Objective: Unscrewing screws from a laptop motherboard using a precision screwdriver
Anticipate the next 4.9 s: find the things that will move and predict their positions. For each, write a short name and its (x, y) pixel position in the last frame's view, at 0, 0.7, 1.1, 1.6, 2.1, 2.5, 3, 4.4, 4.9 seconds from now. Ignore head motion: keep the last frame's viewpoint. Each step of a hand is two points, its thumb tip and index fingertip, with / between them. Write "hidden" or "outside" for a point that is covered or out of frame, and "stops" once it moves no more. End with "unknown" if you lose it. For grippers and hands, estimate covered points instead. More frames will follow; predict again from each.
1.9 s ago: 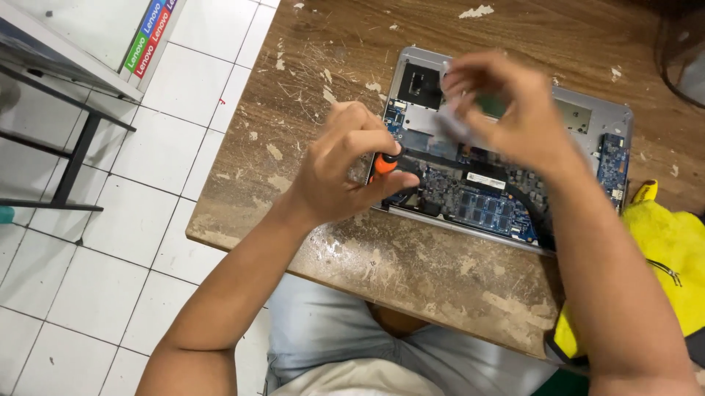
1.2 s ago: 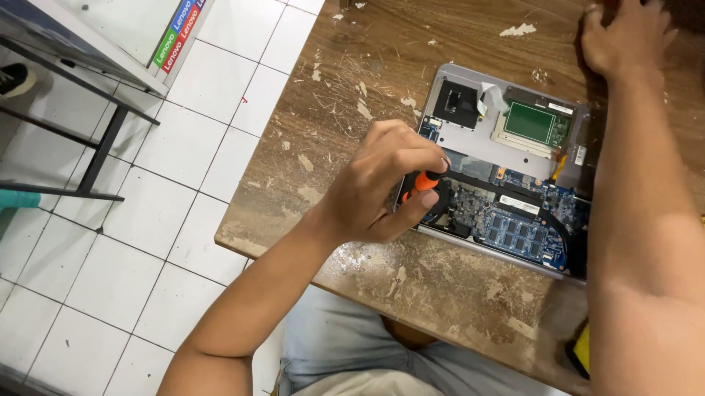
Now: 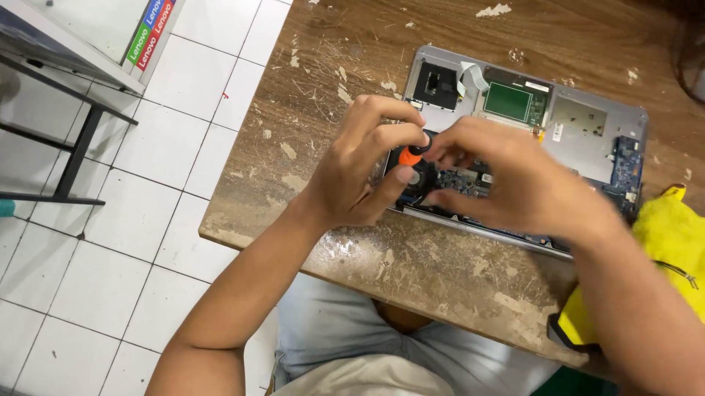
orange and black precision screwdriver: (411, 156) (417, 158) (416, 158) (416, 156) (415, 155) (404, 162) (404, 161) (402, 169) (404, 169)
left hand: (408, 168)/(423, 143) (411, 177)/(426, 144) (412, 178)/(426, 143) (411, 178)/(426, 142) (406, 167)/(425, 144) (426, 169)/(416, 151) (421, 167)/(417, 154) (431, 184)/(412, 155) (427, 186)/(414, 154)
right hand: (436, 193)/(436, 160) (395, 187)/(397, 157) (396, 188)/(386, 163) (391, 182)/(394, 163) (388, 183)/(394, 173) (387, 192)/(383, 167) (386, 196)/(381, 173) (389, 195)/(380, 170) (393, 186)/(388, 170)

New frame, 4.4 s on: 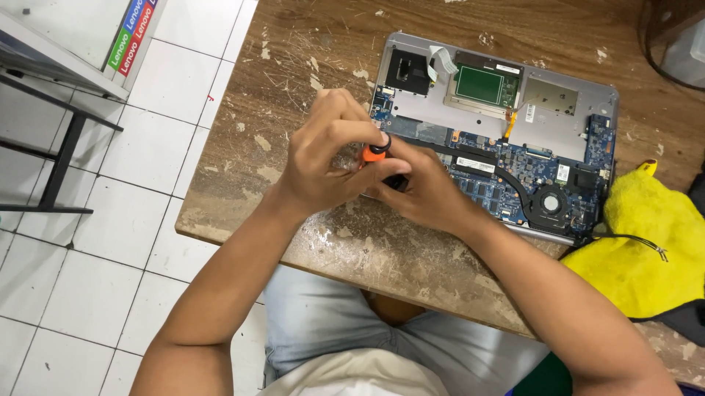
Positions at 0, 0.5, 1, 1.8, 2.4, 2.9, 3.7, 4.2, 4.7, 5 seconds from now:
left hand: (403, 168)/(382, 140) (399, 170)/(384, 139) (397, 173)/(385, 137) (403, 174)/(387, 144) (392, 171)/(392, 142) (378, 155)/(388, 140) (391, 176)/(380, 133) (384, 162)/(385, 139) (388, 173)/(384, 140) (403, 175)/(385, 146)
right hand: (367, 183)/(357, 159) (370, 175)/(365, 158) (374, 176)/(363, 163) (378, 176)/(360, 153) (375, 175)/(354, 168) (372, 179)/(353, 162) (371, 176)/(358, 172) (369, 183)/(357, 177) (369, 180)/(353, 177) (369, 186)/(357, 171)

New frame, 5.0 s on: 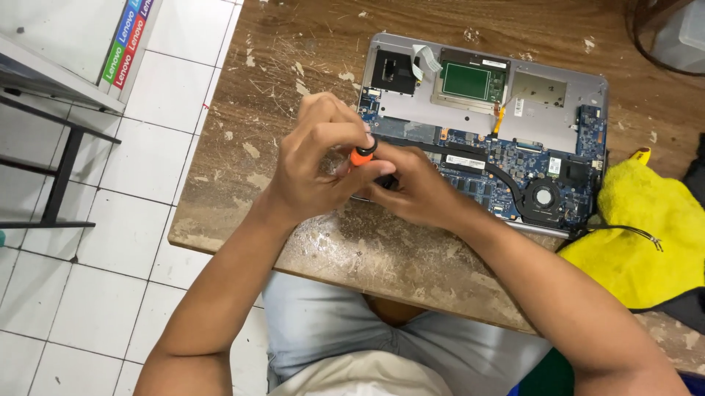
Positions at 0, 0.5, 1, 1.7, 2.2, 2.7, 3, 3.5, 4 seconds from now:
left hand: (387, 170)/(367, 142) (371, 152)/(371, 137) (381, 175)/(371, 135) (384, 166)/(370, 146) (369, 159)/(373, 146) (363, 154)/(369, 144) (379, 175)/(369, 141) (383, 167)/(368, 144) (383, 163)/(370, 143)
right hand: (357, 184)/(344, 168) (355, 187)/(346, 153) (358, 176)/(347, 164) (358, 184)/(358, 160) (361, 183)/(343, 161) (362, 181)/(347, 168) (359, 179)/(348, 165) (353, 181)/(354, 162) (362, 177)/(343, 154)

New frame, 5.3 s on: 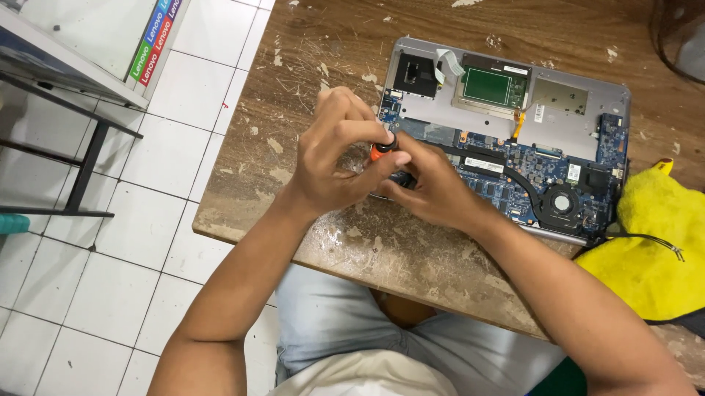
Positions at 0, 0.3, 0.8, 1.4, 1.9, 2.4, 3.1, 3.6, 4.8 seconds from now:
orange and black precision screwdriver: (379, 152) (382, 147) (379, 142) (381, 140) (379, 140) (366, 144) (363, 145) (371, 146) (406, 166)
yellow cloth with black trim: (655, 246) (655, 246) (655, 246) (655, 246) (655, 246) (655, 246) (655, 246) (655, 246) (697, 272)
left hand: (401, 157)/(391, 141) (381, 158)/(392, 141) (387, 156)/(390, 143) (396, 148)/(387, 136) (388, 144)/(391, 134) (374, 132)/(365, 124) (359, 138)/(345, 127) (364, 141)/(348, 128) (386, 162)/(348, 155)
right hand: (377, 182)/(370, 158) (383, 175)/(371, 168) (377, 173)/(360, 167) (370, 184)/(362, 170) (378, 180)/(366, 170) (373, 187)/(365, 151) (375, 180)/(364, 141) (404, 168)/(396, 134) (632, 136)/(643, 138)

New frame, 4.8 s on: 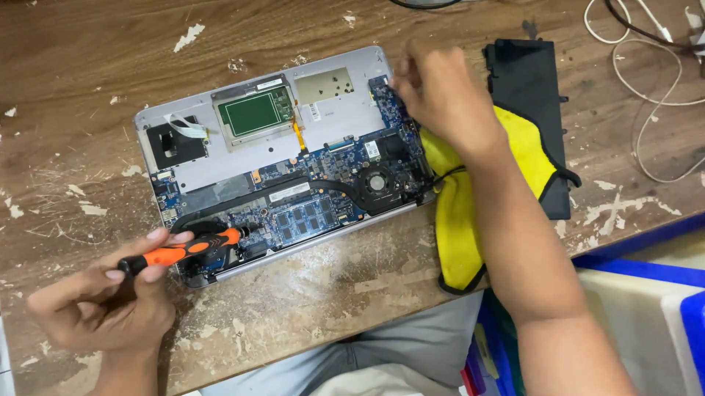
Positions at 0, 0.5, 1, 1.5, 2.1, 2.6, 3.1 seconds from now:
orange and black precision screwdriver: (185, 250) (193, 259) (258, 206) (261, 203) (267, 194) (265, 194) (260, 196)
yellow cloth with black trim: (483, 189) (468, 208) (462, 213) (461, 201) (496, 192) (482, 196) hidden
yellow toothbrush: hidden hidden hidden hidden (434, 144) (396, 128) (396, 128)
left hand: (150, 267)/(99, 289) (161, 257)/(121, 265) (244, 177)/(223, 180) (237, 184)/(217, 179) (235, 173)/(215, 176) stops
right hand: (399, 82)/(406, 80) (405, 132)/(430, 137) (403, 143)/(428, 142) (394, 171)/(395, 163) (427, 161)/(455, 146) (409, 148)/(438, 131) unknown

